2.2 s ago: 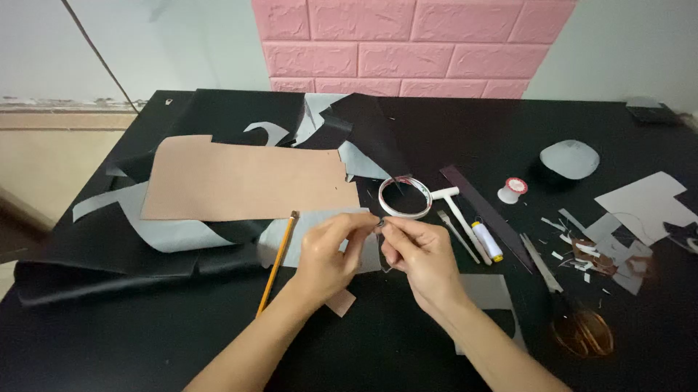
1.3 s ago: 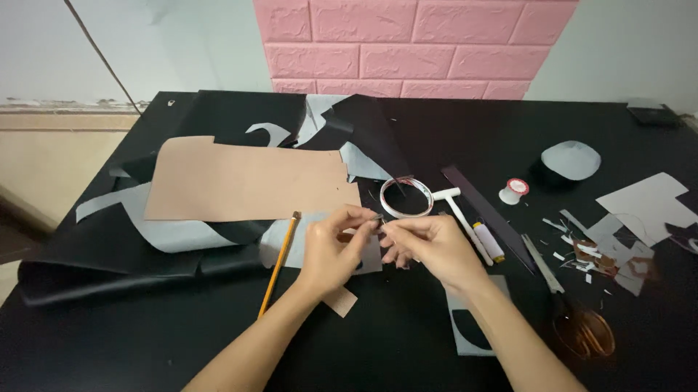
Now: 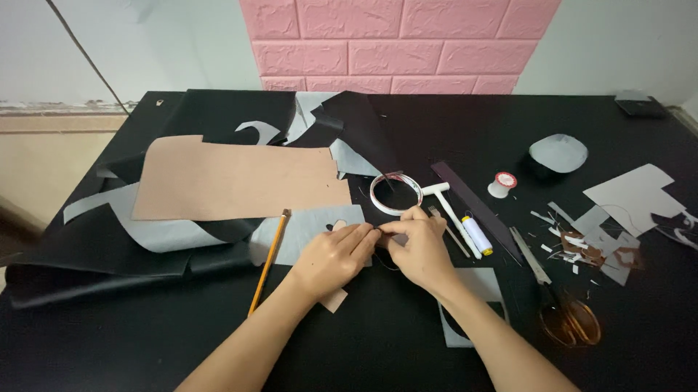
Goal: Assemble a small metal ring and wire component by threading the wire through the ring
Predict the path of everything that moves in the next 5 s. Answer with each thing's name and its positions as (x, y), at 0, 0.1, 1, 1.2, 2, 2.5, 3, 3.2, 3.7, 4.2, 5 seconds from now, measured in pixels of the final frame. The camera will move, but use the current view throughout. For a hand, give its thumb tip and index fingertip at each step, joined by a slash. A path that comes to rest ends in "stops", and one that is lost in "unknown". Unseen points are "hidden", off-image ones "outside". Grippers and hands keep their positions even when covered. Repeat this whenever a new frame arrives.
small black stitched ornament: (377, 230) (376, 229) (375, 227) (375, 227) (372, 222) (372, 228) (371, 224) (370, 223) (365, 229) (364, 224) (364, 241)
needle with white thread: (386, 264) (385, 264) (383, 261) (383, 262) (382, 247) (377, 247) (373, 239) (374, 238) (372, 239) (371, 242) (368, 245)
left hand: (371, 241)/(375, 232) (373, 242)/(375, 233) (370, 239)/(375, 231) (371, 240)/(375, 232) (360, 211)/(358, 198) (368, 223)/(371, 225) (365, 223)/(376, 218) (365, 223)/(373, 226) (365, 228)/(368, 228) (367, 227)/(370, 226) (370, 242)/(358, 224)
right hand: (388, 239)/(376, 230) (387, 240)/(377, 232) (387, 238)/(375, 228) (391, 237)/(375, 224) (387, 230)/(378, 218) (377, 234)/(373, 220) (373, 228)/(368, 221) (380, 227)/(374, 220) (375, 232)/(365, 226) (369, 234)/(367, 220) (371, 241)/(367, 235)

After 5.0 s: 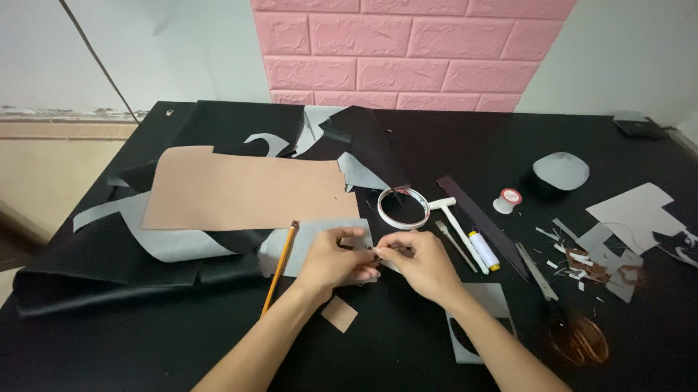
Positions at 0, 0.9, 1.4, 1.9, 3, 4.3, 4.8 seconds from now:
small black stitched ornament: (372, 254) (389, 233) (398, 229) (399, 227) (376, 234) (363, 212) (324, 191)
needle with white thread: (376, 258) (371, 236) (381, 237) (388, 238) (401, 228) (377, 231) (364, 217)
left hand: (378, 255)/(366, 236) (357, 221)/(356, 221) (367, 221)/(368, 212) (377, 249)/(382, 250) (377, 242)/(376, 243) (358, 222)/(358, 221) (321, 197)/(320, 198)
right hand: (379, 254)/(376, 248) (395, 230)/(394, 227) (400, 218)/(398, 219) (405, 218)/(399, 214) (443, 201)/(441, 200) (386, 247)/(376, 241) (394, 243)/(389, 242)

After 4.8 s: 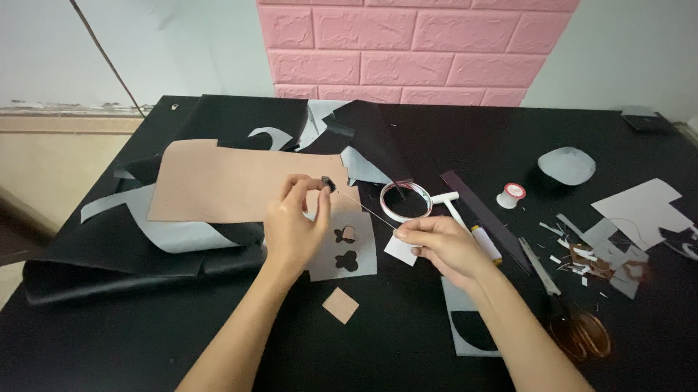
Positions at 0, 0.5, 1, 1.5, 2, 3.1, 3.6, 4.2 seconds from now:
small black stitched ornament: (327, 184) (284, 165) (292, 163) (345, 191) (372, 216) (391, 229) (390, 221) (394, 221)
needle with white thread: (368, 210) (347, 204) (357, 197) (406, 190) (386, 225) (400, 220) (396, 224) (395, 228)
left hand: (324, 189)/(323, 191) (282, 174)/(282, 175) (295, 166)/(296, 166) (348, 198)/(345, 193) (366, 222)/(368, 217) (398, 239)/(393, 218) (388, 224)/(391, 212) (388, 228)/(384, 221)
right hand: (397, 236)/(392, 235) (407, 256)/(411, 259) (406, 230)/(404, 225) (481, 185)/(483, 181) (427, 214)/(413, 196) (403, 226)/(394, 221) (402, 223)/(396, 245) (399, 232)/(393, 252)

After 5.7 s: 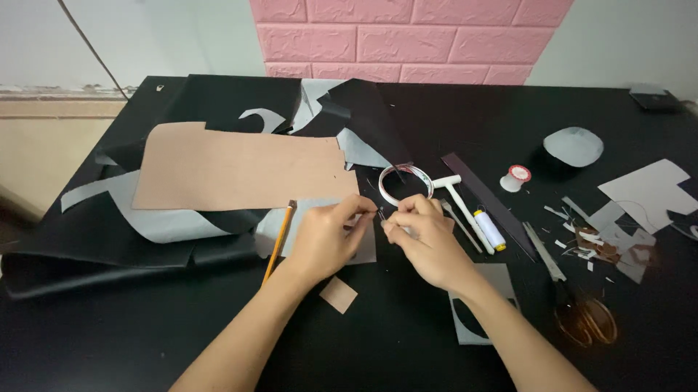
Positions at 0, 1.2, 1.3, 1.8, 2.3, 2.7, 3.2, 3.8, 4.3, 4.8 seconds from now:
small black stitched ornament: (380, 215) (381, 223) (381, 222) (382, 222) (383, 223) (377, 224) (375, 228) (372, 237) stops
left hand: (365, 217)/(372, 211) (374, 230)/(381, 221) (375, 230)/(380, 221) (376, 230)/(381, 223) (375, 231)/(382, 224) (377, 233)/(379, 222) (378, 222)/(382, 218) (375, 226)/(375, 227) (377, 228)/(375, 229) (373, 232)/(375, 232)
right hand: (390, 231)/(395, 245) (387, 236)/(385, 240) (388, 238)/(385, 241) (394, 238)/(387, 240) (397, 240)/(394, 242) (388, 237)/(388, 241) (378, 238)/(384, 243) (383, 241)/(383, 245) (386, 241)/(382, 243) (385, 242)/(377, 241)

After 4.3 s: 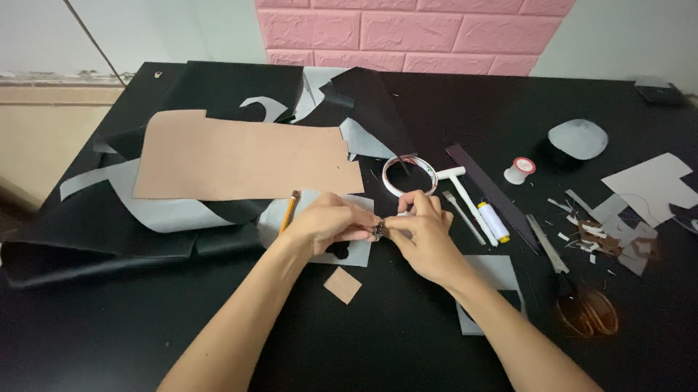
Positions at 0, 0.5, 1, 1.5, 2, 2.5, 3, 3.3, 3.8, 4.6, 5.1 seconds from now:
small black stitched ornament: (378, 230) (379, 231) (383, 215) (379, 223) (375, 225) (377, 229) (378, 213) (362, 196) (343, 181) (382, 203) (384, 203)
needle with white thread: hidden hidden hidden hidden (386, 237) (385, 237) (403, 200) (390, 207) (376, 202) (392, 221) (391, 221)
left hand: (381, 219)/(379, 221) (377, 223)/(378, 223) (381, 212)/(385, 204) (380, 215)/(384, 210) (379, 215)/(377, 212) (380, 223)/(378, 221) (379, 207)/(381, 203) (361, 192)/(362, 187) (342, 174)/(344, 173) (382, 201)/(378, 197) (382, 201)/(378, 196)
right hand: (390, 232)/(386, 234) (388, 233)/(381, 232) (397, 213)/(386, 208) (388, 221)/(389, 231) (394, 214)/(389, 204) (384, 221)/(385, 219) (451, 167)/(449, 176) (441, 174)/(439, 181) (412, 208)/(408, 209) (399, 216)/(392, 216) (398, 215)/(390, 213)

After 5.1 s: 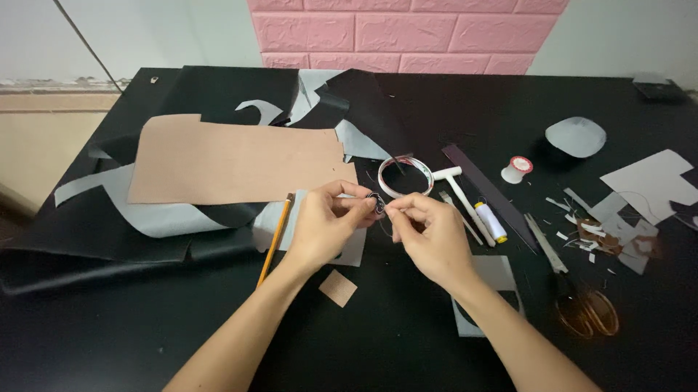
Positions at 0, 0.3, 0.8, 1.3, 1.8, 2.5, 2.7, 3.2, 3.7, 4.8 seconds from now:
small black stitched ornament: (377, 204) (377, 203) (378, 204) (380, 209) (386, 209) (385, 197) (384, 197) (381, 197) (379, 203) (377, 219)
needle with white thread: (385, 221) (384, 221) (385, 221) (385, 225) (385, 225) (387, 218) (386, 218) (381, 215) (382, 219) (389, 244)
left hand: (376, 202)/(372, 196) (375, 202)/(372, 196) (375, 203)/(373, 196) (374, 209)/(376, 201) (377, 212)/(380, 207) (381, 214)/(383, 201) (379, 209)/(379, 193) (380, 204)/(369, 186) (376, 212)/(354, 208) (364, 220)/(370, 214)

